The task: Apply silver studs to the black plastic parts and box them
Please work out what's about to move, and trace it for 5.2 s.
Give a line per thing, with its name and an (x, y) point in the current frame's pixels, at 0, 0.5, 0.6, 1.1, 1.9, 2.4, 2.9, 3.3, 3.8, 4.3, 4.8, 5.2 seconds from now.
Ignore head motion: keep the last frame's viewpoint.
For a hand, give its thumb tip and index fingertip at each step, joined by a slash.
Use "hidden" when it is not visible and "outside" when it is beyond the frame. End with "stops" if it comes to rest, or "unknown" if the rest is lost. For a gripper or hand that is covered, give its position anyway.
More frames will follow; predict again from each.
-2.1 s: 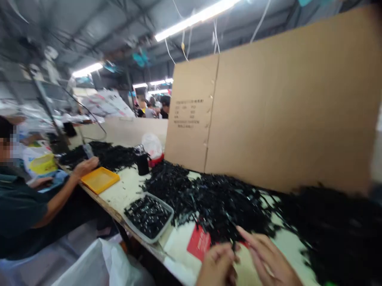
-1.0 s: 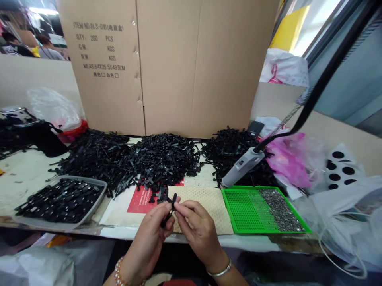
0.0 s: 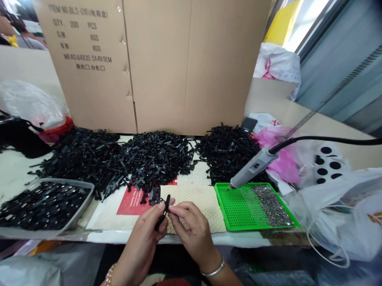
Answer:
black plastic linkage assembly: (164, 213) (156, 198) (156, 199) (160, 199) (165, 214) (165, 226) (171, 230) (172, 227) (173, 221) (173, 221) (167, 208) (178, 208)
small black plastic piece: hidden hidden hidden (187, 164) (172, 194) (177, 203) (178, 198) (177, 198) (177, 196) (178, 196) hidden hidden
left hand: (165, 204)/(173, 202) (157, 190)/(160, 193) (157, 190)/(160, 195) (161, 189)/(165, 194) (169, 206)/(171, 209) (170, 214)/(174, 219) (176, 219)/(181, 226) (176, 218)/(180, 226) (178, 214)/(181, 218) (177, 212)/(178, 217) (168, 206)/(162, 196) (180, 216)/(178, 210)
right hand: (173, 218)/(167, 209) (190, 175)/(183, 168) (193, 171)/(186, 166) (191, 167)/(187, 167) (170, 202)/(168, 188) (176, 212)/(175, 197) (177, 208)/(175, 192) (176, 208)/(174, 193) (176, 205)/(175, 191) (176, 205)/(176, 190) (175, 209)/(177, 204) (187, 215)/(187, 208)

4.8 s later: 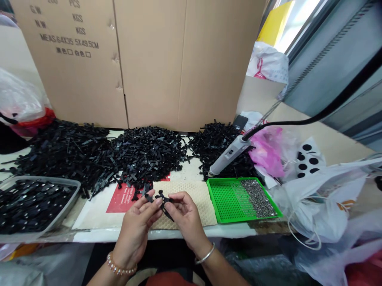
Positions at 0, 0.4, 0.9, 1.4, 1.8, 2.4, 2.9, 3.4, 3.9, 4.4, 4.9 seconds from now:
grey electric screwdriver: (230, 156) (230, 156) (230, 156) (262, 157) (259, 163) (257, 163) (255, 163) (257, 162) (256, 163) (274, 165) (237, 166)
black plastic linkage assembly: (160, 204) (171, 204) (176, 197) (196, 196) (203, 198) (204, 198) (204, 198) (204, 198) (205, 198) (203, 198) (202, 199)
left hand: (161, 202)/(155, 192) (173, 211)/(171, 206) (177, 197)/(178, 195) (201, 196)/(196, 196) (210, 196)/(205, 197) (210, 196)/(205, 198) (210, 196)/(205, 198) (209, 196)/(204, 198) (211, 195)/(205, 198) (210, 198)/(205, 198) (211, 199)/(203, 199)
right hand: (168, 204)/(170, 200) (180, 211)/(180, 203) (212, 203)/(230, 187) (248, 159)/(248, 153) (247, 158)/(244, 158) (244, 159)/(241, 159) (243, 159)/(240, 159) (243, 159)/(241, 159) (241, 159)/(240, 161) (255, 159)/(250, 154) (224, 163)/(219, 160)

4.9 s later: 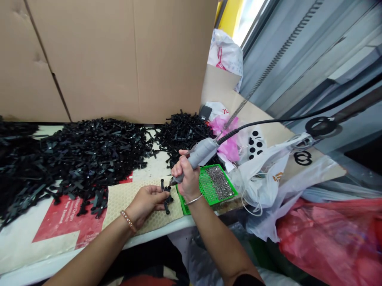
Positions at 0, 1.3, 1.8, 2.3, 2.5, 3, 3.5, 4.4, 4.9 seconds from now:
grey electric screwdriver: (196, 158) (187, 157) (188, 144) (202, 157) (202, 157) (202, 157) (216, 146) (220, 152) (219, 152)
black plastic linkage assembly: (166, 196) (165, 197) (166, 197) (188, 224) (179, 212) (166, 191) stops
left hand: (175, 194)/(167, 195) (173, 195)/(167, 196) (166, 196)/(168, 196) unknown
right hand: (183, 156)/(181, 153) (171, 160)/(171, 160) (167, 152)/(168, 148) (169, 238)/(188, 211) (190, 233)/(209, 213) (191, 175)/(216, 155) (201, 150)/(201, 142) (209, 149)/(205, 151) (206, 150)/(204, 152)

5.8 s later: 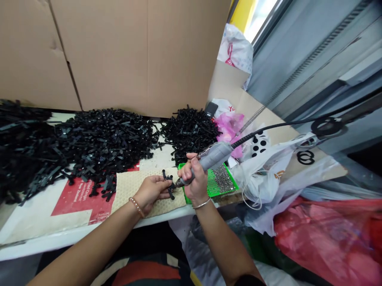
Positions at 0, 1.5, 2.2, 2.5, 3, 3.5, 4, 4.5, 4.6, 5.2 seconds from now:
grey electric screwdriver: (209, 160) (197, 161) (229, 148) (225, 147) (224, 147) (225, 147) (223, 147) (223, 148) (238, 146) (200, 154)
right hand: (194, 158)/(188, 157) (180, 167)/(177, 168) (218, 142)/(216, 143) (213, 144)/(211, 145) (212, 145)/(211, 145) (213, 145)/(211, 146) (210, 146)/(210, 147) (213, 145)/(212, 144) (221, 142)/(219, 140) (186, 152)/(183, 151)

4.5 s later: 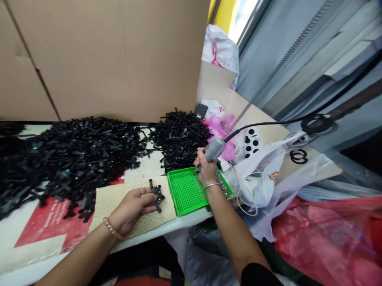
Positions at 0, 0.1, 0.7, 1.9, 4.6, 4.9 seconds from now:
grey electric screwdriver: (211, 153) (226, 151) (187, 162) (187, 165) (184, 182) (183, 180)
black plastic linkage assembly: (156, 195) (156, 196) (154, 197) (154, 196) outside hidden
left hand: (159, 199)/(161, 195) (159, 198)/(160, 194) (159, 199)/(157, 196) (160, 199)/(159, 195) outside outside
right hand: (201, 150)/(201, 149) (207, 147)/(206, 145) (167, 162)/(165, 161) (164, 167)/(165, 164) (164, 178)/(171, 171) (160, 178)/(168, 171)

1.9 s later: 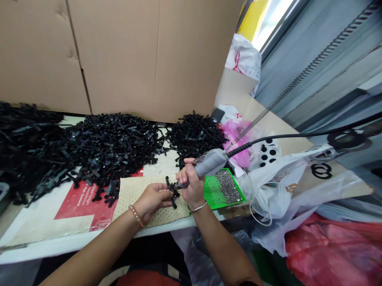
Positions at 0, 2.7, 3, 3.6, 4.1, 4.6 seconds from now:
grey electric screwdriver: (206, 166) (202, 182) (200, 180) (202, 180) (206, 177) (226, 160)
black plastic linkage assembly: (173, 191) outside hidden hidden hidden hidden
left hand: (178, 194)/(177, 191) outside outside outside outside (44, 164)/(61, 163)
right hand: (188, 165)/(186, 162) (187, 175)/(191, 170) (184, 174)/(188, 169) (185, 176)/(189, 171) (187, 178)/(192, 171) (180, 201)/(195, 194)

